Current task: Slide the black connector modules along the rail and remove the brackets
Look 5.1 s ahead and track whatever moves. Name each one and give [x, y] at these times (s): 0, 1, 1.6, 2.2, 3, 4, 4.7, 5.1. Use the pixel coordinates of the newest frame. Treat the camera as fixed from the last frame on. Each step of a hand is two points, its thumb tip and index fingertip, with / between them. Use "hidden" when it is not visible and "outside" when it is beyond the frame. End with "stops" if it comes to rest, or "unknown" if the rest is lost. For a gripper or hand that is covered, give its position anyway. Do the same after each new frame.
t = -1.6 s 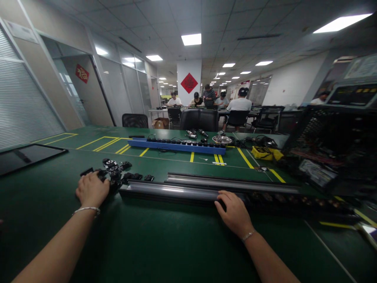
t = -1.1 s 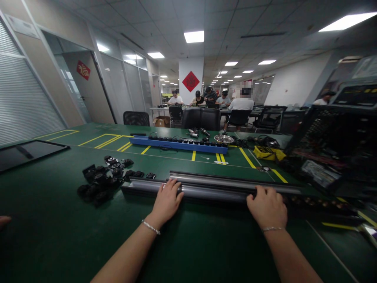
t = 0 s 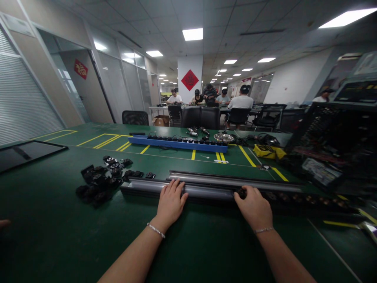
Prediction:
black socket module: [242, 193] [231, 193] [225, 192] [218, 192] [209, 191] [199, 188] [193, 187] [189, 187]
left hand: [186, 194]/[184, 183] [186, 194]/[184, 183] [186, 194]/[184, 183] [186, 193]/[184, 183] [200, 208]/[203, 198] [203, 209]/[208, 191] [200, 204]/[201, 189] [197, 204]/[196, 188]
right hand: [238, 192]/[242, 189] [228, 194]/[230, 190] [225, 194]/[226, 190] [220, 197]/[220, 190] [215, 204]/[213, 193] [213, 209]/[202, 191] [218, 204]/[213, 189] [218, 204]/[213, 191]

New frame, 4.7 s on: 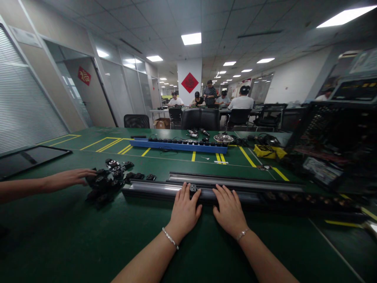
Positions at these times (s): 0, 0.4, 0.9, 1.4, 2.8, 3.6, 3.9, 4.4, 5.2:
black socket module: [193, 188] [189, 188] [184, 187] [176, 186] [159, 184] [147, 183] [144, 181] [136, 180] [129, 178]
left hand: [200, 205]/[201, 190] [197, 205]/[196, 189] [191, 198]/[191, 188] [182, 193]/[183, 188] [162, 189]/[164, 186] [151, 188]/[153, 185] [148, 187]/[150, 184] [141, 185]/[144, 182] [127, 186]/[134, 180]
right hand: [218, 205]/[213, 190] [219, 205]/[213, 192] [219, 205]/[213, 192] [220, 205]/[215, 195] [216, 203]/[217, 202] [217, 202]/[216, 202] [217, 201]/[216, 201] stops

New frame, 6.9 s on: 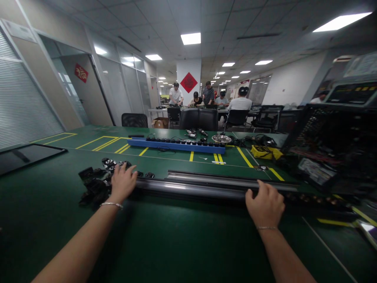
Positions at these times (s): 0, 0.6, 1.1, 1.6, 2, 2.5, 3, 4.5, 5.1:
black socket module: hidden [263, 194] [256, 194] [252, 194] [248, 193] [242, 193] [236, 192] [216, 191] [210, 190]
left hand: [136, 173]/[135, 167] [190, 193]/[187, 182] stops
right hand: [251, 190]/[259, 183] [260, 194]/[264, 192] [252, 192]/[256, 191] [247, 192]/[251, 190] [244, 192]/[249, 188] [239, 193]/[243, 187] [234, 194]/[237, 186] [221, 202]/[219, 193] [215, 205]/[212, 196]

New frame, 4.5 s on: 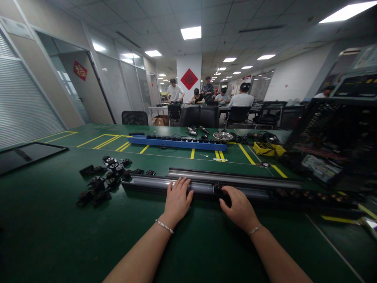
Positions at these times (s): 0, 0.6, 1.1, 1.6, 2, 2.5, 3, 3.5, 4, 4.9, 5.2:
black socket module: [218, 188] [211, 187] [208, 186] [203, 186] [200, 185] [199, 184] [192, 182] [180, 181] [172, 180] [156, 179] [151, 178]
left hand: [191, 192]/[191, 181] [197, 199]/[201, 191] [199, 202]/[205, 190] [199, 203]/[206, 191] [199, 202]/[207, 188] [202, 202]/[207, 186] [194, 199]/[199, 184] [186, 197]/[186, 183] [178, 195]/[178, 182] [162, 193]/[162, 180] [156, 192]/[157, 180]
right hand: [222, 199]/[221, 190] [217, 202]/[214, 193] [218, 201]/[212, 189] [216, 201]/[208, 189] [215, 202]/[205, 188] [218, 200]/[214, 186] [218, 201]/[215, 193] [218, 201]/[216, 195] stops

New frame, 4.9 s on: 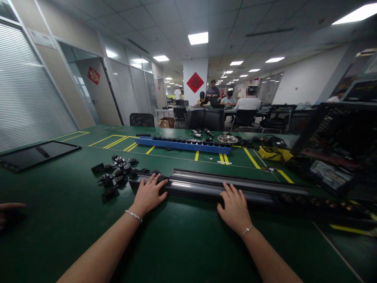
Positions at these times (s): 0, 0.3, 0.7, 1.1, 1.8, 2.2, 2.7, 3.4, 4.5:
black socket module: [161, 178] [157, 178] [148, 177] [143, 176] [131, 174] [128, 173] hidden hidden hidden
left hand: [166, 192]/[167, 180] [161, 191]/[162, 179] [154, 189]/[155, 179] [149, 185]/[150, 178] [137, 182]/[138, 176] [132, 181]/[132, 176] [123, 184]/[123, 181] [183, 189]/[182, 179] [194, 197]/[194, 184]
right hand: [221, 203]/[220, 198] [221, 203]/[220, 198] [221, 202]/[220, 198] [222, 202]/[220, 198] [222, 202]/[220, 198] [222, 202]/[220, 199] [222, 202]/[221, 199] [235, 194]/[235, 188] [274, 197]/[281, 192]

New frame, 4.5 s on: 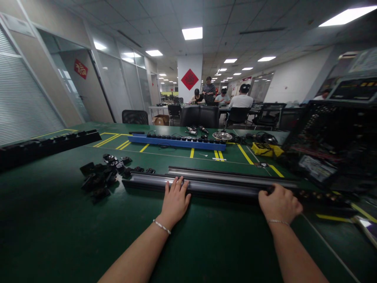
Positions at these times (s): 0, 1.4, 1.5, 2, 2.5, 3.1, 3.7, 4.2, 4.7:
black socket module: [270, 190] [238, 189] [234, 188] [224, 187] [212, 186] [203, 184] [199, 183] [187, 181] [177, 179]
left hand: [189, 194]/[189, 181] [188, 195]/[189, 182] [188, 195]/[189, 182] [189, 196]/[191, 182] [194, 201]/[201, 188] [203, 202]/[210, 187] [205, 199]/[206, 184] [196, 193]/[194, 182] [184, 190]/[184, 181]
right hand: [267, 191]/[273, 185] [238, 189]/[239, 182] [235, 189]/[236, 183] [230, 191]/[230, 182] [219, 195]/[216, 183] [217, 200]/[208, 186] [222, 198]/[218, 185] stops

